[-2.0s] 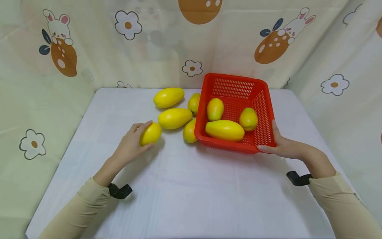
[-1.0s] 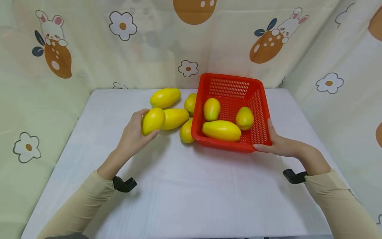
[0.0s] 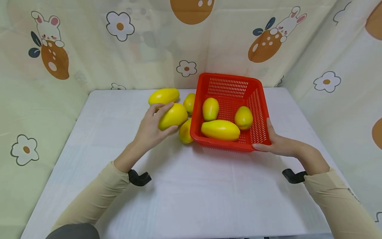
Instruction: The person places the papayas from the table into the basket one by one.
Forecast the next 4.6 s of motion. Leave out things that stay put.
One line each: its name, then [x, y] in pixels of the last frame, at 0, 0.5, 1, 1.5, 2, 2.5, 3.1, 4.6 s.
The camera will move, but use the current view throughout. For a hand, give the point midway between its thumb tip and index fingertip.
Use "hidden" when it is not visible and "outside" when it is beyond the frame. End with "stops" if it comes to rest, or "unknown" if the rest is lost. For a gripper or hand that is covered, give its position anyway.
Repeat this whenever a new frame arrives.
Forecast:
small yellow papaya: [173, 117] [181, 118] [188, 119] [190, 122] [194, 122] [202, 123] [207, 128] [209, 131]
left hand: [182, 116] [187, 118] [195, 118] [198, 120] [199, 121] [207, 125] [210, 128] [196, 109]

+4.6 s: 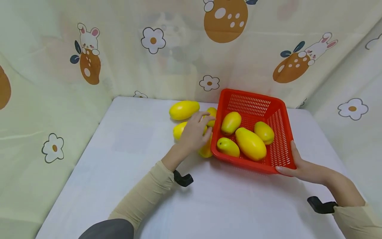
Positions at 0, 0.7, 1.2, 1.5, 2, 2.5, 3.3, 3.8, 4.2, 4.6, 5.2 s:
long yellow papaya: [182, 131] [182, 131] [182, 131] [182, 131] [200, 135] [199, 136] [193, 134] [189, 128] [188, 122] [192, 115] [228, 118]
left hand: [219, 123] [204, 113] [203, 121] [202, 126] [202, 131] [198, 137] [198, 137] [191, 132] [192, 125] [193, 121] [230, 119]

